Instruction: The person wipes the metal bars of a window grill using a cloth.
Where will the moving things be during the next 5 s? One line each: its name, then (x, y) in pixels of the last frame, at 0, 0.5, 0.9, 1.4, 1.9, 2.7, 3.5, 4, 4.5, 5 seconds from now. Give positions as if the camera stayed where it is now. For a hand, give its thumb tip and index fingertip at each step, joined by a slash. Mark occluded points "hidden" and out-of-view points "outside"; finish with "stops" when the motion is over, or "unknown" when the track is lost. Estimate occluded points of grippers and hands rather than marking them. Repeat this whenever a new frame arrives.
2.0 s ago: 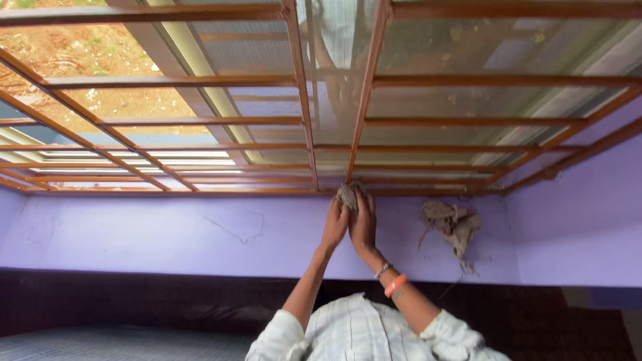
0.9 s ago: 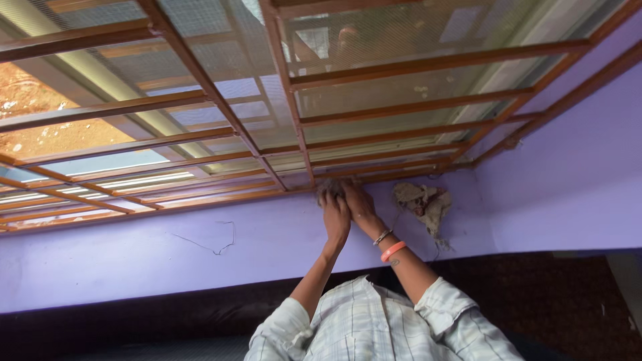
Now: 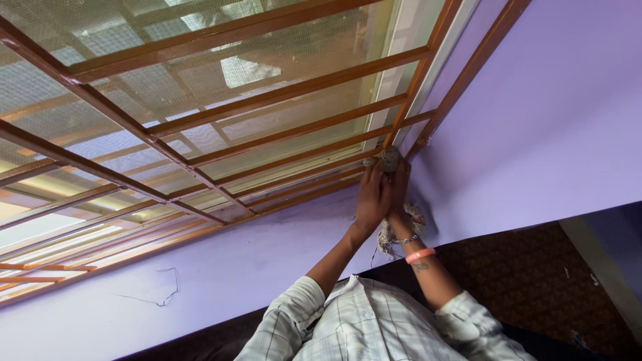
grey-brown knitted cloth: (389, 161) (407, 144) (434, 112) (507, 42) (434, 119) (390, 95) (203, 168) (124, 178) (141, 201) (79, 221)
left hand: (392, 181)/(385, 163) (404, 173)/(396, 147) (417, 154)/(412, 126) (500, 101)/(501, 44) (452, 146)/(449, 120) (412, 117)/(393, 82) (231, 186)/(184, 171) (137, 201)/(86, 185) (147, 226)/(113, 213) (70, 231)/(39, 220)
right hand: (384, 173)/(398, 156) (400, 160)/(417, 139) (412, 130)/(422, 104) (428, 117)/(439, 94) (386, 175)/(390, 159) (350, 171)/(347, 156) (212, 208)/(211, 178) (115, 208)/(99, 184) (127, 239)/(119, 215) (72, 256)/(47, 223)

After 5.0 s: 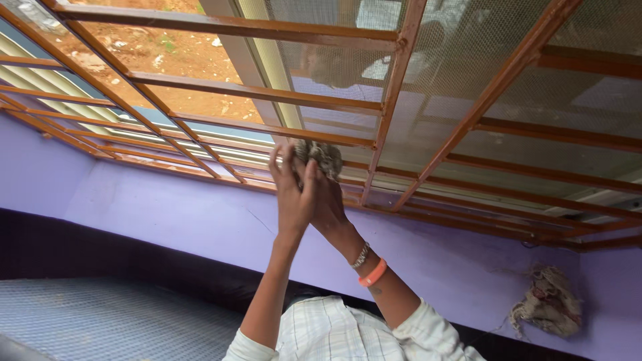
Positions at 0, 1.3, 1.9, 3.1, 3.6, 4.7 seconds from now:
grey-brown knitted cloth: (315, 158) (221, 137) (310, 152) (238, 162) (299, 182) (212, 175)
left hand: (311, 164)/(291, 143) (213, 147)/(212, 134) (326, 185)/(326, 162) (233, 188)/(233, 173) (300, 203)/(304, 188) (225, 204)/(195, 184)
right hand: (293, 182)/(293, 148) (245, 181)/(260, 164) (307, 191)/(313, 165) (238, 193)/(243, 184) (304, 184)/(311, 175) (222, 185)/(214, 170)

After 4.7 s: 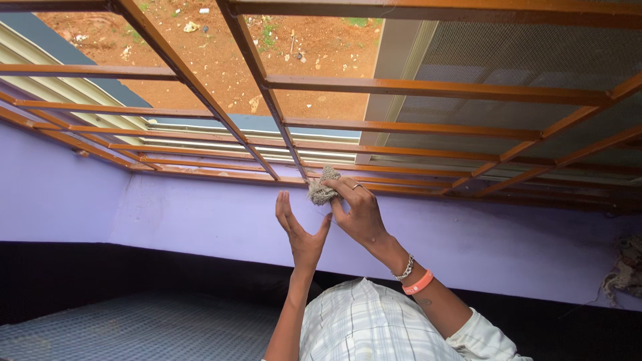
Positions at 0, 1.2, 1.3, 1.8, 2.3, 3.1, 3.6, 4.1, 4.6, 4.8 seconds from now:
grey-brown knitted cloth: (324, 187) (400, 189) (379, 186) (313, 175) (434, 189) (334, 189) (341, 184) (363, 194) (368, 145) (313, 124)
left hand: (322, 214)/(287, 196) (371, 198)/(368, 182) (361, 193)/(357, 181) (315, 189)/(308, 180) (425, 204)/(419, 190) (339, 194)/(336, 195) (344, 195)/(345, 193) (348, 199)/(350, 195) (348, 174)/(334, 138) (310, 171)/(292, 130)
right hand: (336, 196)/(326, 180) (402, 192)/(410, 186) (381, 189)/(393, 177) (320, 189)/(323, 174) (422, 204)/(435, 190) (336, 195)/(341, 187) (347, 194)/(350, 183) (364, 208)/(374, 182) (350, 167)/(368, 142) (291, 144)/(305, 109)

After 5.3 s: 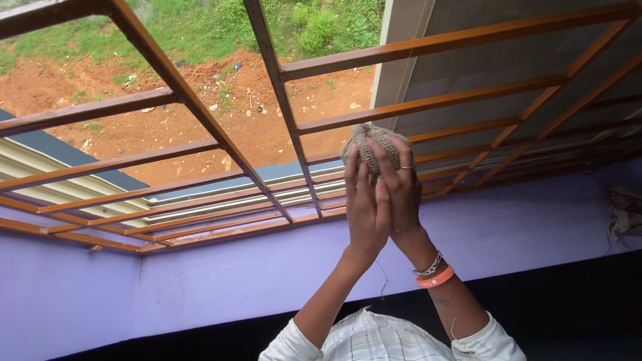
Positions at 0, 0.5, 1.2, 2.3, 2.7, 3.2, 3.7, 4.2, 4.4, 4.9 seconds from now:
grey-brown knitted cloth: (373, 148) (557, 98) (317, 136) (521, 33) (308, 74) (401, 53) outside outside (628, 30) (505, 147)
left hand: (379, 185)/(365, 155) (578, 172)/(557, 99) (368, 172)/(315, 135) (573, 108)/(539, 23) (373, 120)/(306, 68) (466, 119)/(402, 64) outside outside outside (542, 183)/(529, 148)
right hand: (367, 173)/(372, 141) (509, 147)/(554, 116) (310, 148)/(342, 88) (466, 97)/(511, 40) (303, 84)/(303, 40) (402, 88)/(410, 40) (613, 46)/outside (560, 91)/(599, 41) (581, 108)/(580, 68) (490, 161)/(515, 136)

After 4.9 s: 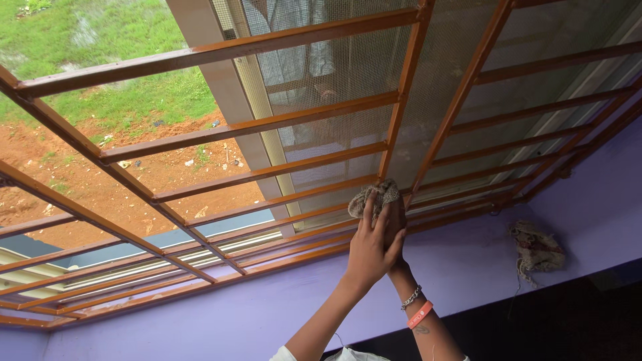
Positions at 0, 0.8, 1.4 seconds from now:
grey-brown knitted cloth: (375, 200) (407, 71) (435, 66)
left hand: (404, 231)/(389, 200) (448, 137)/(433, 86) (456, 154)/(440, 90)
right hand: (369, 212)/(387, 189) (377, 123)/(409, 81) (404, 114)/(476, 76)

